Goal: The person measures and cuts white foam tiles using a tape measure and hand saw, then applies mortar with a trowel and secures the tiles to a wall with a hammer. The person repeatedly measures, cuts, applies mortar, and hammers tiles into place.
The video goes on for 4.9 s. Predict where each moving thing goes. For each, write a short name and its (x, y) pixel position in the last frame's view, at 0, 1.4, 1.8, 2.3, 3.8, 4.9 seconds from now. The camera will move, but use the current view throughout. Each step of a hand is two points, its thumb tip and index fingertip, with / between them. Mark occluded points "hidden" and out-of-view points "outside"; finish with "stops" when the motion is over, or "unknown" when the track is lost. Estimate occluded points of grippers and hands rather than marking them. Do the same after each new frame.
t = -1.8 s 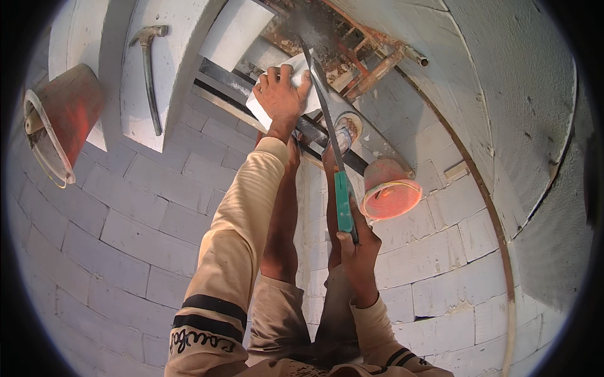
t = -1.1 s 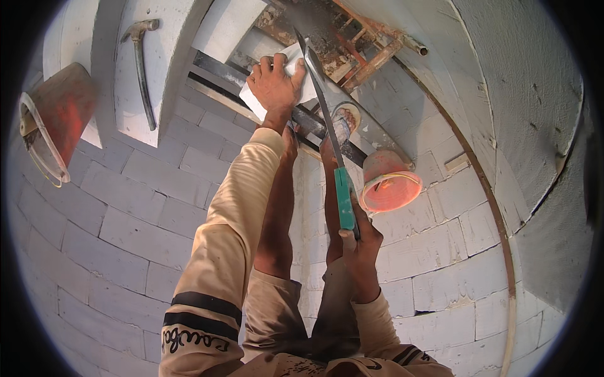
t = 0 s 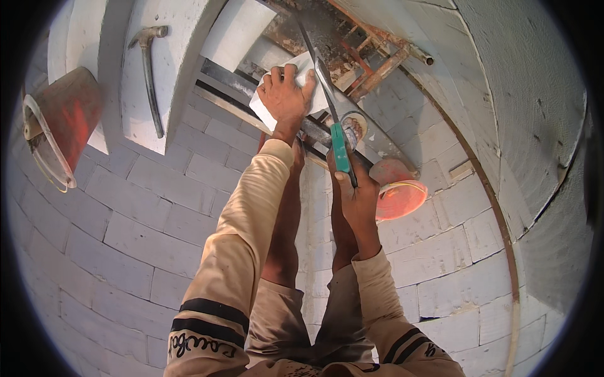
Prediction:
hand saw with teal handle: (331, 108) (350, 175) (349, 163) (347, 151) (337, 115) (349, 152)
right hand: (335, 179)/(351, 156) (348, 238)/(364, 206) (352, 237)/(366, 204) (352, 231)/(369, 197) (343, 185)/(355, 162) (350, 221)/(365, 192)

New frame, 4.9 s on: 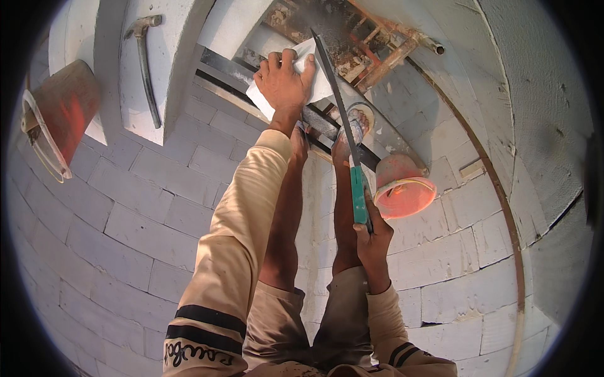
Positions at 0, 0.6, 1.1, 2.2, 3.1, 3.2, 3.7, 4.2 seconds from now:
hand saw with teal handle: (352, 143) (355, 152) (353, 97) (345, 107) (350, 118) (351, 130) (347, 112) (345, 112)
right hand: (350, 219)/(369, 188) (356, 235)/(371, 208) (367, 154)/(370, 138) (362, 168)/(363, 148) (361, 181)/(369, 153) (364, 187)/(369, 160) (358, 166)/(363, 141) (358, 170)/(362, 151)

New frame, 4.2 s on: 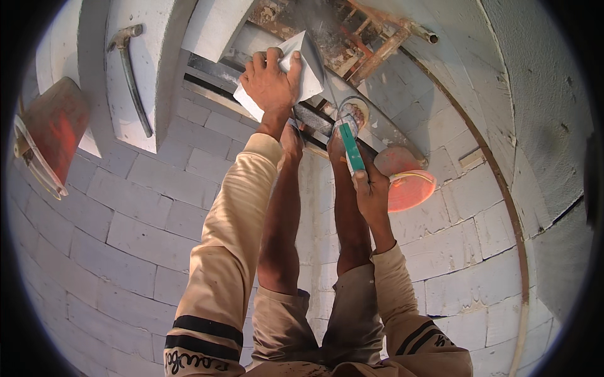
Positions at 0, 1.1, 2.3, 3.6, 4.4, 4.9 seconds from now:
hand saw with teal handle: (337, 108) (327, 71) (326, 69) (317, 46) (319, 51) (295, 2)
right hand: (353, 168)/(357, 147) (338, 101)/(340, 94) (370, 112)/(359, 135) (357, 55)/(348, 89) (347, 59)/(342, 82) (327, 156)/(360, 71)

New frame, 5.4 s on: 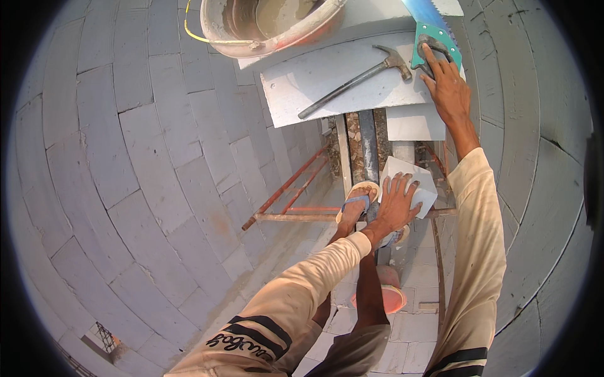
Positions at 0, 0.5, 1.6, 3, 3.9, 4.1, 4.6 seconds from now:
hand saw with teal handle: (429, 21) outside stops
white foam block: (408, 187) (406, 186) (224, 144) (166, 110) hidden hidden hidden
left hand: (419, 205)/(414, 183) (404, 211)/(425, 191) (232, 204)/(181, 155) (182, 206)/(133, 134) unknown
right hand: (425, 79)/(425, 46) (415, 0)/outside outside outside (397, 354)/(417, 332) (362, 372)/(379, 361) (328, 353)/(336, 347)

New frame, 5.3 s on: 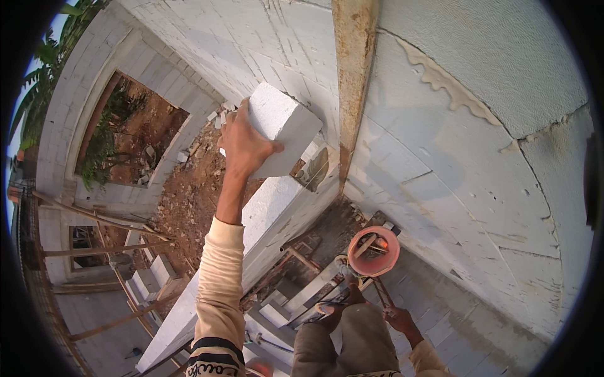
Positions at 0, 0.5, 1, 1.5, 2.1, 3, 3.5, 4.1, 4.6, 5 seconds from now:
white foam block: (277, 130) (290, 130) (296, 137) (299, 137) (292, 129) (310, 148) (315, 147) (316, 140) (350, 125) (351, 140)
left hand: (278, 147)/(246, 102) (293, 143)/(263, 99) (303, 145)/(273, 108) (307, 147)/(278, 112) (301, 150)/(276, 112) (315, 165)/(292, 129) (315, 162)/(293, 126) (316, 157)/(294, 126) (299, 155)/(275, 139) (263, 315)/(255, 316)
right hand: (382, 317)/(385, 310) (379, 312)/(382, 305) (376, 310)/(379, 302) (375, 308)/(378, 301) (377, 310)/(380, 303) (379, 306)/(380, 298) (368, 297)/(369, 291) (374, 291)/(377, 286) (373, 267)/(371, 261) (365, 278)/(364, 273)

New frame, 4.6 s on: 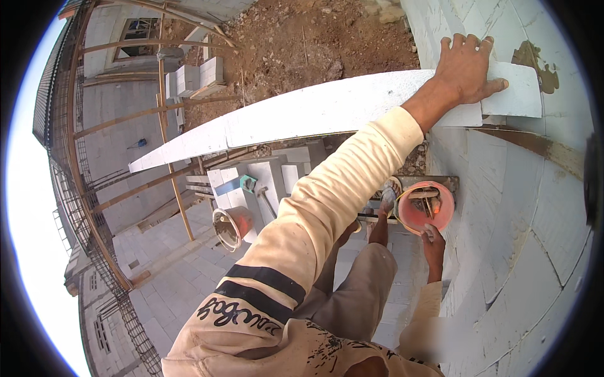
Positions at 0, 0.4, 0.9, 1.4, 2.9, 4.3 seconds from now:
white foam block: (505, 90) (494, 101) stops
claw hammer: (267, 203) (267, 203) (271, 207) (275, 211) (474, 67) outside
left hand: (500, 89)/(485, 42) (293, 195)/(282, 190) (279, 214)/(273, 213) (277, 207)/(273, 207) (448, 97)/(429, 66) (490, 100)/(473, 76)
right hand: (422, 233)/(425, 225) (408, 234)/(410, 226) (360, 219)/(363, 212) (340, 218)/(344, 211) (493, 185)/(504, 177) (507, 12)/(504, 11)

